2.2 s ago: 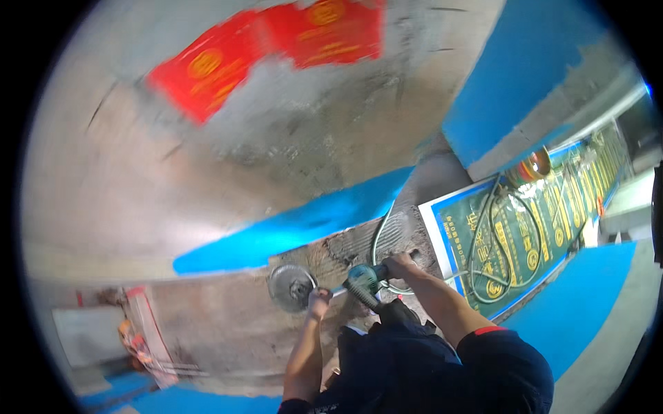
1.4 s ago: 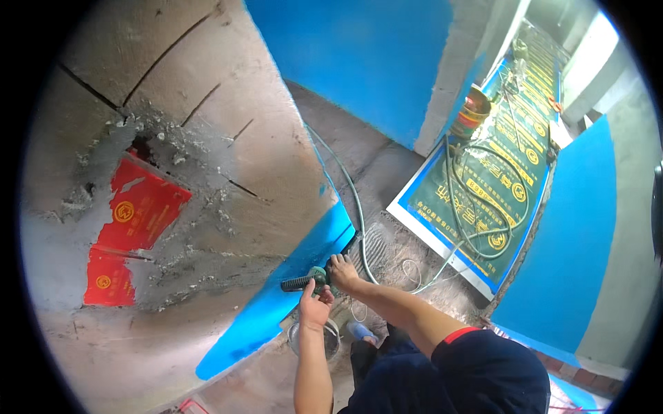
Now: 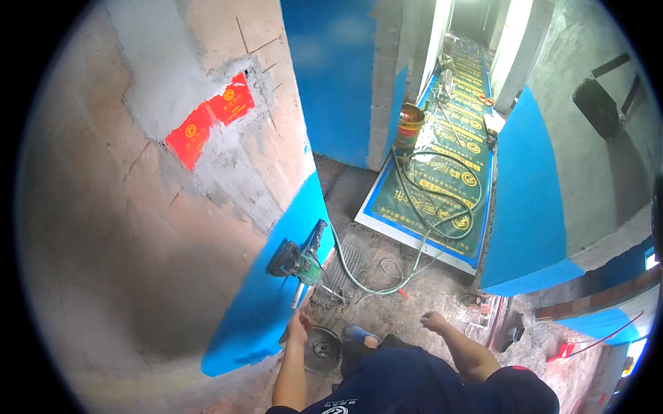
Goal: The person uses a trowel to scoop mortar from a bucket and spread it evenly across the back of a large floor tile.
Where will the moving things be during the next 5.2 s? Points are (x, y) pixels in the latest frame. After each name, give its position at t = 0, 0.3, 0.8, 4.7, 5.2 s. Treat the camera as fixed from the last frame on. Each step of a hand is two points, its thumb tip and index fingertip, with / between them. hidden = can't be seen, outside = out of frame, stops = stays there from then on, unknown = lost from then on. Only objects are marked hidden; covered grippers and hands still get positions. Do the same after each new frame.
dark bucket of mortar: (320, 349) (320, 349) (320, 349) (367, 334) (429, 319)
left hand: (294, 308)/(301, 314) (333, 371)/(338, 377) (277, 338)/(268, 333) unknown
right hand: (421, 323)/(421, 321) (416, 337)/(415, 335) (429, 370)/(431, 371) (366, 354)/(372, 354) (423, 333)/(427, 335)

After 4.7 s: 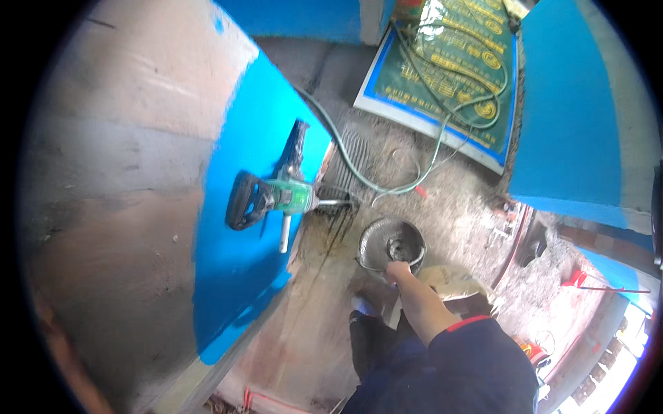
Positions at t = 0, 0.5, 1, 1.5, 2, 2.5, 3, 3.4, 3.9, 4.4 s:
dark bucket of mortar: (392, 248) (469, 235) (490, 220) (513, 151) (522, 72) (525, 31) (522, 13) (524, 1) outside outside
right hand: (391, 277)/(398, 275) (458, 254)/(461, 255) (503, 229)/(499, 236) (517, 184)/(512, 185) (535, 102)/(528, 99) (537, 50)/(529, 45) (535, 28)/(527, 21) (531, 9)/(525, 6) (517, 1)/outside outside

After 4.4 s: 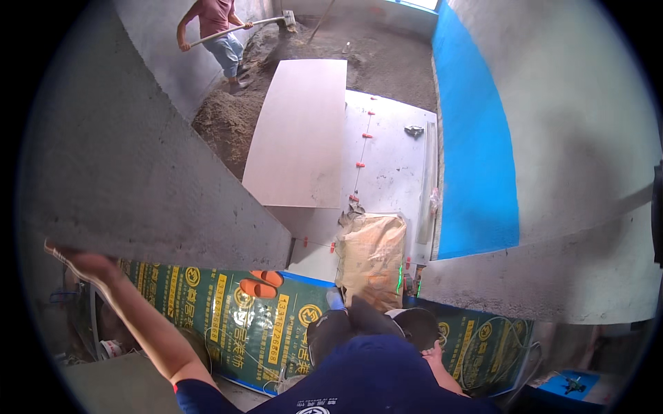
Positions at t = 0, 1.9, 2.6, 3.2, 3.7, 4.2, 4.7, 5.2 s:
dark bucket of mortar: (414, 329) (387, 128) (381, 131) (381, 131) (381, 131) (381, 131) (381, 131) hidden
brown paper cement bag: (371, 259) (371, 259) (371, 259) (371, 259) (379, 271) (377, 272) (373, 292) (353, 346)
left hand: (52, 243)/(53, 214) (49, 225)/(54, 251) (137, 200)/(114, 221) (395, 224)/(403, 227) (400, 235)/(402, 237) (389, 274)/(386, 281) (386, 306)/(384, 313) (382, 356)/(379, 363)
right hand: (438, 338)/(430, 349) (393, 127)/(400, 132) (401, 148)/(400, 148) (410, 154)/(396, 148) (405, 151)/(392, 148) (395, 158)/(385, 152) (379, 135)/(372, 136) (340, 175)/(332, 176)

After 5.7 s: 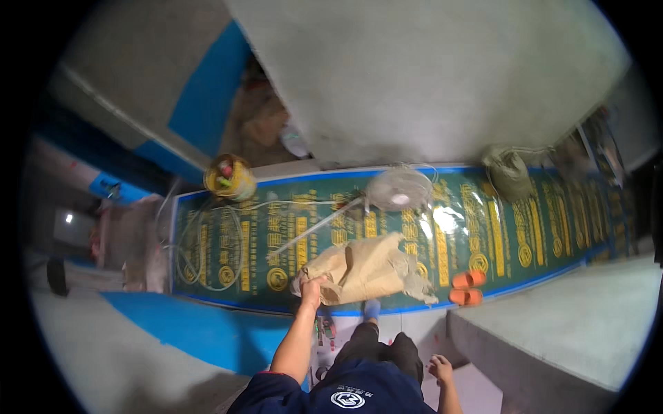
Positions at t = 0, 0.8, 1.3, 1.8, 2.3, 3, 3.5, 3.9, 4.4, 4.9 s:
brown paper cement bag: (357, 271) (236, 212) (239, 167) (241, 109) (302, 126) (302, 126) hidden hidden hidden hidden
trowel with lime-green handle: (221, 186) (221, 186) (221, 186) hidden hidden hidden hidden hidden (206, 207) (202, 241)
left hand: (325, 279)/(320, 268) (221, 233)/(216, 235) (221, 165)/(226, 164) (220, 204)/(222, 204) (222, 256)/(227, 256) (297, 155)/(308, 153) (312, 171)/(321, 169) (337, 194)/(340, 191) (341, 224)/(344, 221) (385, 276)/(385, 273)
right hand: (433, 359)/(432, 357) (396, 187)/(395, 191) (232, 149)/(233, 152) (214, 74)/(215, 75) (267, 72)/(267, 70) (240, 191)/(247, 189) (225, 176)/(224, 177) (208, 176)/(207, 176) (210, 210)/(209, 207) (193, 238)/(197, 246)

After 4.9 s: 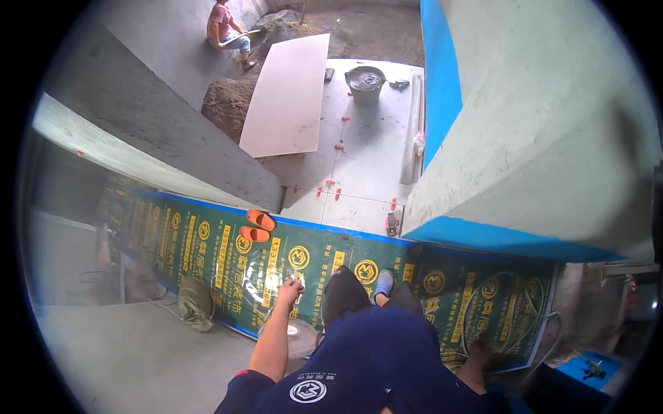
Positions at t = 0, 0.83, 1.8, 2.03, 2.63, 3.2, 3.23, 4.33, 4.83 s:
trowel with lime-green handle: (481, 342) (391, 311) (391, 82) (391, 63) (388, 70) (388, 82) (385, 85) (380, 103) (392, 88)
left hand: (299, 282)/(301, 284) (244, 223)/(245, 227) (250, 225)/(252, 228) (263, 217)/(266, 220) (331, 141)/(334, 145) (345, 103)/(347, 108) (346, 102)/(348, 108) (375, 116)/(356, 127) (369, 114)/(352, 123)
right hand: (490, 344)/(489, 336) (389, 315)/(385, 310) (377, 92)/(372, 87) (371, 75)/(369, 71) (379, 67)/(379, 68) (380, 76)/(380, 77) (378, 78)/(379, 80) (362, 99)/(368, 101) (386, 76)/(387, 76)

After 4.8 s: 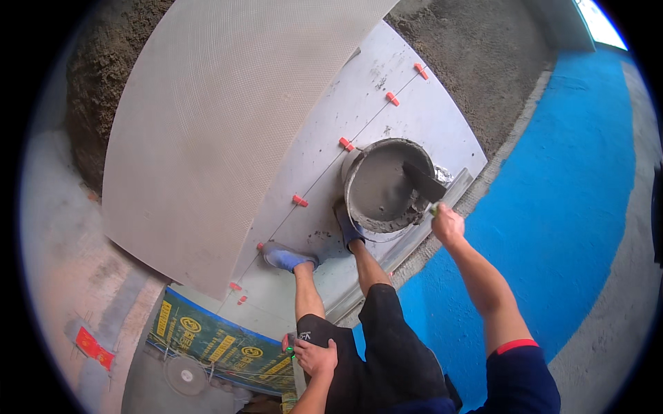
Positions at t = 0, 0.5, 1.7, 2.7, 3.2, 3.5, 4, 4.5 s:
trowel with lime-green handle: (427, 188) (395, 189) (419, 215) (203, 84) (225, 81) (383, 127) (395, 196) (389, 192)
right hand: (435, 218)/(438, 211) (385, 202)/(386, 205) (417, 251)/(418, 251) (233, 112)/(237, 99) (231, 113)/(238, 113) (389, 171)/(391, 168) (402, 210)/(407, 210) (395, 208)/(398, 206)

